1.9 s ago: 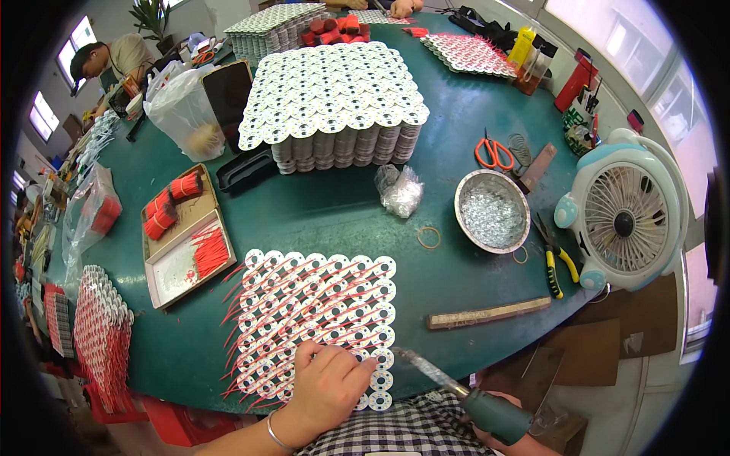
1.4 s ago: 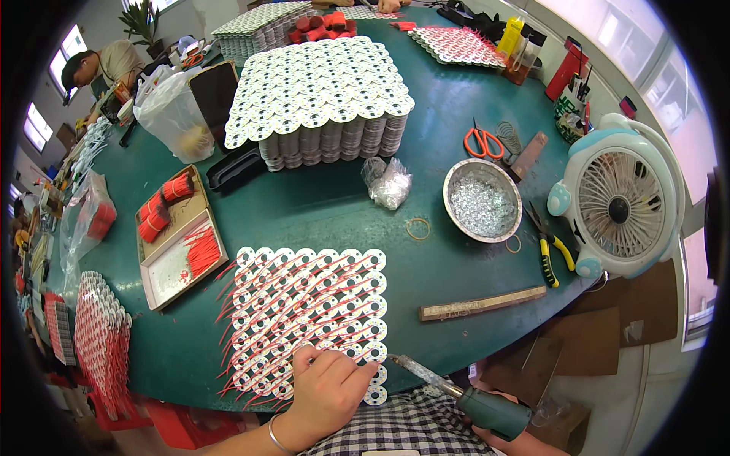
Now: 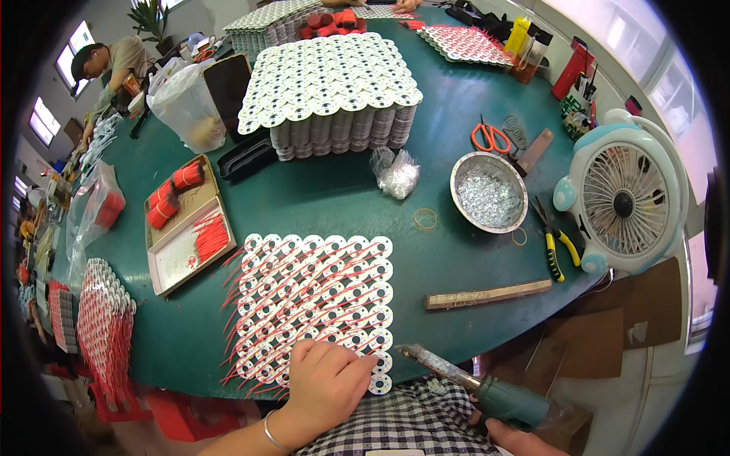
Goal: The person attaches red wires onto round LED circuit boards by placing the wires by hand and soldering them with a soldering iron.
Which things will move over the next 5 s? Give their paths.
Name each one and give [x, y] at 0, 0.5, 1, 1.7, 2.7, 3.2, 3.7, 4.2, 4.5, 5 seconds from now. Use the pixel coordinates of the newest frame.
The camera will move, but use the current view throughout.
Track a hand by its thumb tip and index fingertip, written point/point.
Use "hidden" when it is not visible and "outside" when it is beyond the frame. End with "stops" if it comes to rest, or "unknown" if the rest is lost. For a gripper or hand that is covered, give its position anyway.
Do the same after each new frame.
green soldering gun: [493, 394] [473, 396] [491, 383] [492, 350] [480, 410] [473, 409] [492, 408] [477, 413] [473, 413] [463, 418]
left hand: [366, 369]/[372, 362] [364, 373]/[370, 369] [362, 373]/[365, 368] [215, 238]/[214, 236] [363, 383]/[374, 378] [364, 383]/[374, 377] unknown
right hand: [469, 418]/[476, 393] [472, 419]/[472, 398] [480, 410]/[474, 389] [484, 378]/[469, 360] [465, 431]/[469, 409] [477, 446]/[477, 428] [469, 429]/[474, 402] [471, 431]/[477, 405] [479, 430]/[477, 405] [465, 436]/[463, 417]

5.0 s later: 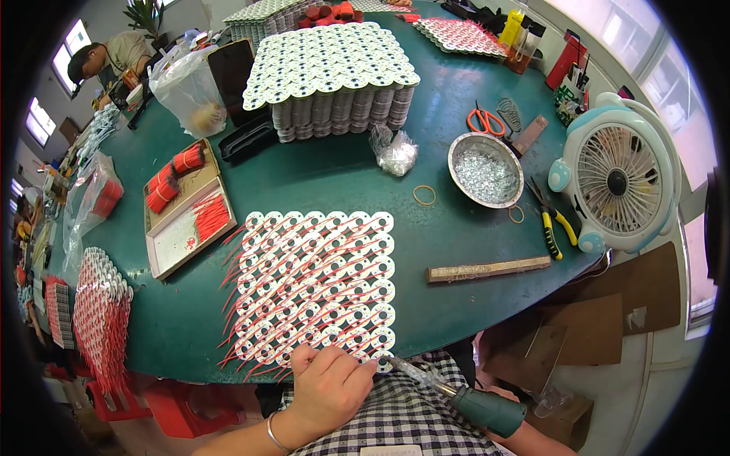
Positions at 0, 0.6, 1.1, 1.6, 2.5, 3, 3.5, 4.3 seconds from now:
green soldering gun: [468, 401] [491, 395] [480, 395] [510, 386] [548, 325] [532, 306] [523, 300] [530, 300]
LED board panel with red wires: [315, 288] [315, 288] [315, 288] [315, 288] [264, 342] [81, 310] [98, 305] [91, 296]
left hand: [367, 375]/[371, 370] [372, 378]/[376, 375] [373, 378]/[379, 374] [374, 377]/[377, 375] [268, 400]/[281, 380] [84, 322]/[78, 300] [105, 314]/[99, 293] [104, 283]/[79, 260]
right hand: [470, 420]/[467, 401] [491, 419]/[482, 401] [481, 421]/[479, 397] [502, 415]/[488, 386] [532, 361]/[508, 337] [509, 342]/[497, 321] [513, 340]/[499, 314] [526, 331]/[518, 300]

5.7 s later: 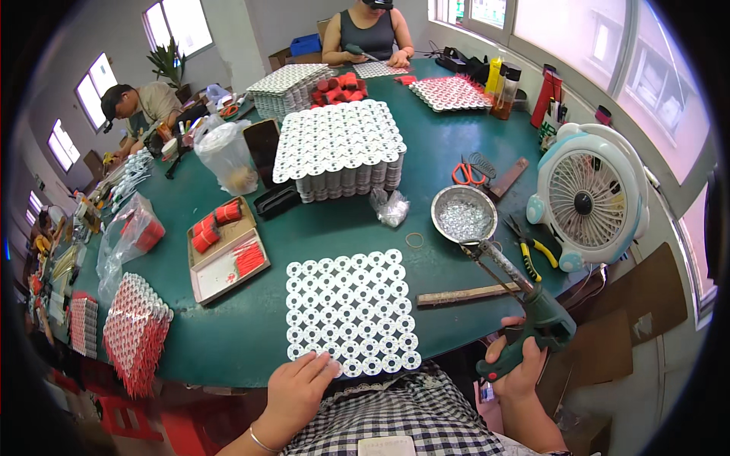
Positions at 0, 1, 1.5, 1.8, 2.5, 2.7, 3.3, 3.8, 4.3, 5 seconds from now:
green soldering gun: [541, 308] [487, 251] [576, 174] [511, 230] [466, 265] [457, 267] [399, 289] [398, 297] [456, 258] [400, 269]
small bunch of red wires: hidden hidden hidden [254, 257] [258, 267] [270, 298] [373, 340] [371, 333] [309, 299] [304, 274]
left hand: [325, 376]/[330, 366] [296, 389]/[298, 386] [263, 287]/[262, 282] [255, 269]/[254, 263] [261, 273]/[261, 266] [276, 300]/[274, 294] [372, 346]/[386, 348] [369, 338]/[375, 339] [307, 306]/[311, 301] [299, 281]/[298, 280]
right hand: [532, 338]/[526, 313] [495, 275]/[482, 261] [585, 217]/[586, 179] [528, 267]/[525, 236] [470, 294]/[472, 274] [461, 296]/[453, 280] [403, 321]/[386, 294] [403, 323]/[390, 302] [460, 289]/[453, 270] [398, 292]/[399, 294]

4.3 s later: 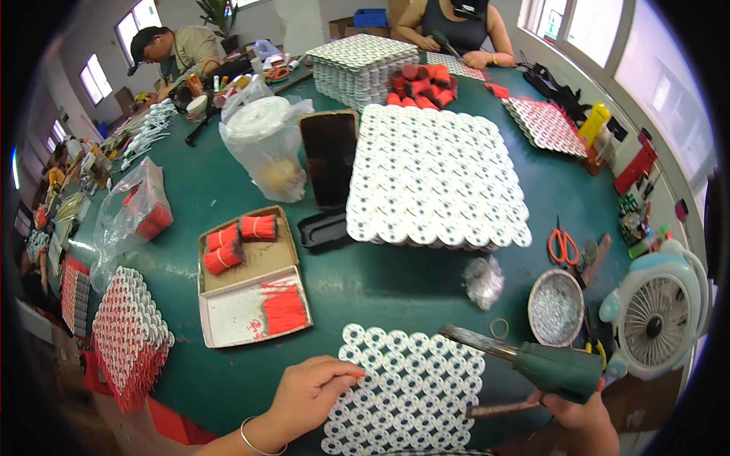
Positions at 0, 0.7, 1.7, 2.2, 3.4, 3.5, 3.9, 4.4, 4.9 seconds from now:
green soldering gun: [540, 365] [474, 357] [467, 359] [462, 367] [473, 368] [474, 367] [454, 379] [447, 380] [467, 374]
small bunch of red wires: [358, 375] [354, 337] [354, 336] [357, 343] [357, 345] [354, 347] [346, 354] stops
left hand: [355, 384]/[361, 378] [345, 344]/[344, 344] [345, 345]/[346, 341] [350, 354]/[352, 349] [348, 355]/[351, 348] [346, 357]/[349, 351] [341, 365]/[342, 363] stops
right hand: [534, 402]/[531, 375] [468, 390]/[463, 382] [461, 391]/[454, 388] [462, 396]/[457, 399] [467, 398]/[460, 388] [469, 399]/[463, 390] [456, 407]/[454, 400] [452, 409]/[449, 398] [463, 406]/[457, 403]

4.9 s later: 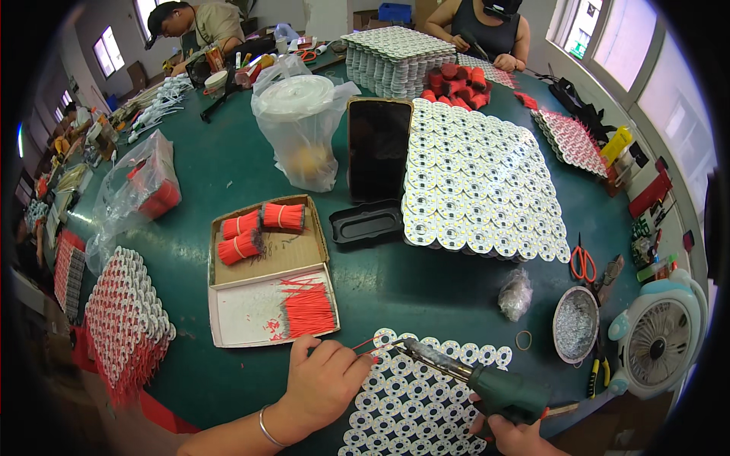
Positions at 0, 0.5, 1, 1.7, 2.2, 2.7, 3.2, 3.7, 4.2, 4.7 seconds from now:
green soldering gun: [490, 385] [483, 393] [469, 395] [469, 399] [463, 403] [474, 407] [481, 403] [470, 406] [499, 390] [481, 409]
small bunch of red wires: [373, 359] [379, 364] [374, 366] [373, 367] [375, 368] [370, 368] [376, 376] [375, 376] [374, 374] [367, 384]
left hand: [363, 367]/[365, 364] [367, 374]/[369, 370] [371, 374]/[369, 371] [368, 377]/[370, 375] [367, 378]/[368, 375] [361, 378]/[365, 375] [361, 376]/[369, 379] [360, 375]/[370, 376] [362, 377]/[369, 378] [359, 392]/[359, 394]
right hand: [485, 417]/[479, 414] [481, 421]/[476, 417] [471, 422]/[467, 416] [467, 428]/[468, 413] [464, 429]/[466, 408] [467, 430]/[468, 416] [478, 427]/[475, 419] [471, 429]/[471, 412] [491, 422]/[483, 411] [478, 435]/[474, 428]

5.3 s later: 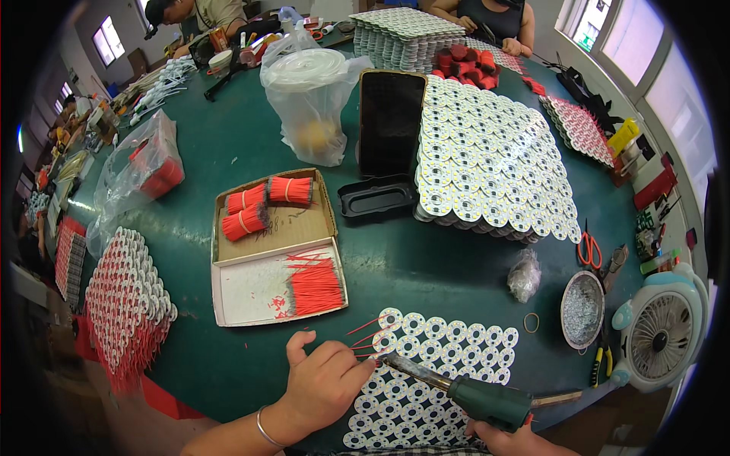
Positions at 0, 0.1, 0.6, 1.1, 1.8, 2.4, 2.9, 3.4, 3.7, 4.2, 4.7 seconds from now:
green soldering gun: [471, 396] [469, 397] [494, 393] [477, 401] [493, 401] [471, 407] [475, 410] [479, 413] [475, 414] [489, 415] [471, 421]
small bunch of red wires: [371, 359] [371, 360] [371, 365] [377, 370] [373, 373] [368, 376] [364, 379] [369, 388] [370, 388] [369, 388] [358, 394]
right hand: [472, 420]/[473, 407] [471, 421]/[473, 404] [487, 421]/[482, 420] [479, 425]/[477, 419] [484, 426]/[478, 429] [474, 429]/[471, 427] [473, 430]/[471, 429] [478, 436]/[473, 436] [475, 437]/[472, 433] [479, 438]/[474, 429] [468, 446]/[466, 439]

